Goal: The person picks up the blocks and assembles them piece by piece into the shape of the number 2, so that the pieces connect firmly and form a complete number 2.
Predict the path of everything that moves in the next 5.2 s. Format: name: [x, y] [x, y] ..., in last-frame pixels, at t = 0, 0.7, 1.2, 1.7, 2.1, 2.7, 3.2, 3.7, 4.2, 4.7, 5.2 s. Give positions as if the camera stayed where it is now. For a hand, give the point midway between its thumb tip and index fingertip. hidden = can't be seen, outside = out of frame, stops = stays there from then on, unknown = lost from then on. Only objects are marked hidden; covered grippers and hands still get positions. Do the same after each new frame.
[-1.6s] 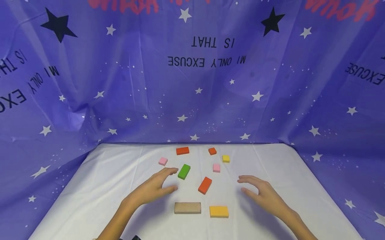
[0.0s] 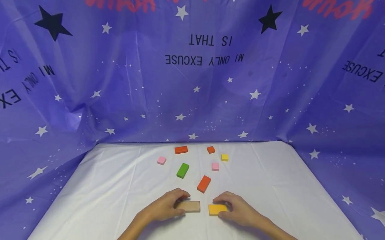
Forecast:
long natural wood block: [188, 206] [188, 207] [187, 202] [185, 197] stops
yellow rectangular block: [218, 209] [218, 209] [218, 209] [218, 210] [218, 208] [213, 200] [209, 199] [207, 197] [205, 196] stops
left hand: [187, 206] [185, 209] [184, 204] [182, 199] stops
right hand: [214, 210] [214, 211] [214, 212] [215, 212] [215, 211] [211, 203] [206, 202] [204, 200] [203, 199] [202, 199] [198, 198]

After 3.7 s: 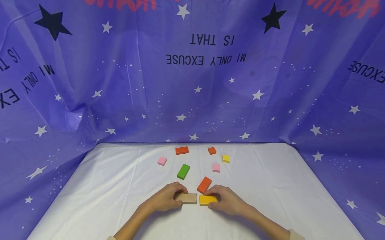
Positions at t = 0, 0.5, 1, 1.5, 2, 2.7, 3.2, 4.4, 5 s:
left hand: [183, 201] [183, 200] [183, 200] [183, 201] [183, 200] [183, 192] [179, 173] [183, 172] [183, 173]
right hand: [205, 202] [203, 201] [202, 201] [198, 200] [196, 200] stops

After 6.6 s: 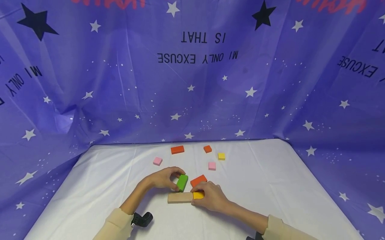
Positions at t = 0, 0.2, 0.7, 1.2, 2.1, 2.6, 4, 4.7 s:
left hand: [180, 184] [181, 185] [181, 185] [182, 185] [182, 183] [181, 191] [181, 197] unknown
right hand: [190, 200] [190, 200] [190, 200] [190, 200] [190, 200] [190, 199] [200, 183] [197, 183]

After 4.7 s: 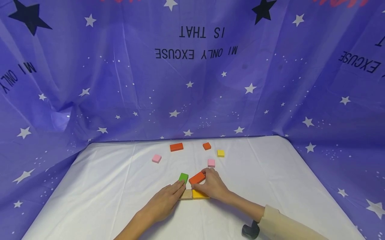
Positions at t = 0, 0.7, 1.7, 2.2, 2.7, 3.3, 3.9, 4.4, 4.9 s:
red rectangular block: [197, 178] [197, 175] [189, 167] stops
right hand: [196, 181] [197, 177] [189, 168] [188, 168] [188, 169] [187, 168] [201, 161] [209, 163] [211, 164]

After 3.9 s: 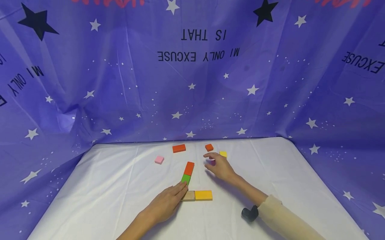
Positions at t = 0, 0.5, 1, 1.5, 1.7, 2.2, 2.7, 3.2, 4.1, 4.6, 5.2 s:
small pink square block: [212, 163] [212, 163] [213, 164] [213, 164] [213, 164] [205, 160] [197, 157] [194, 158] stops
right hand: [203, 162] [211, 164] [213, 165] [213, 166] [212, 165] [205, 160] [196, 157] [193, 158] stops

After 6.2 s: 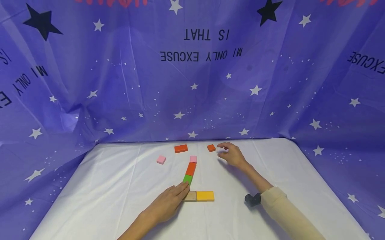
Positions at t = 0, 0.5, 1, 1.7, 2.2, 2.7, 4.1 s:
small yellow square block: [225, 155] [225, 155] [225, 155] [222, 154] [212, 149] [202, 149] [194, 151]
right hand: [217, 151] [224, 154] [225, 156] [222, 155] [212, 150] [202, 150] [194, 152]

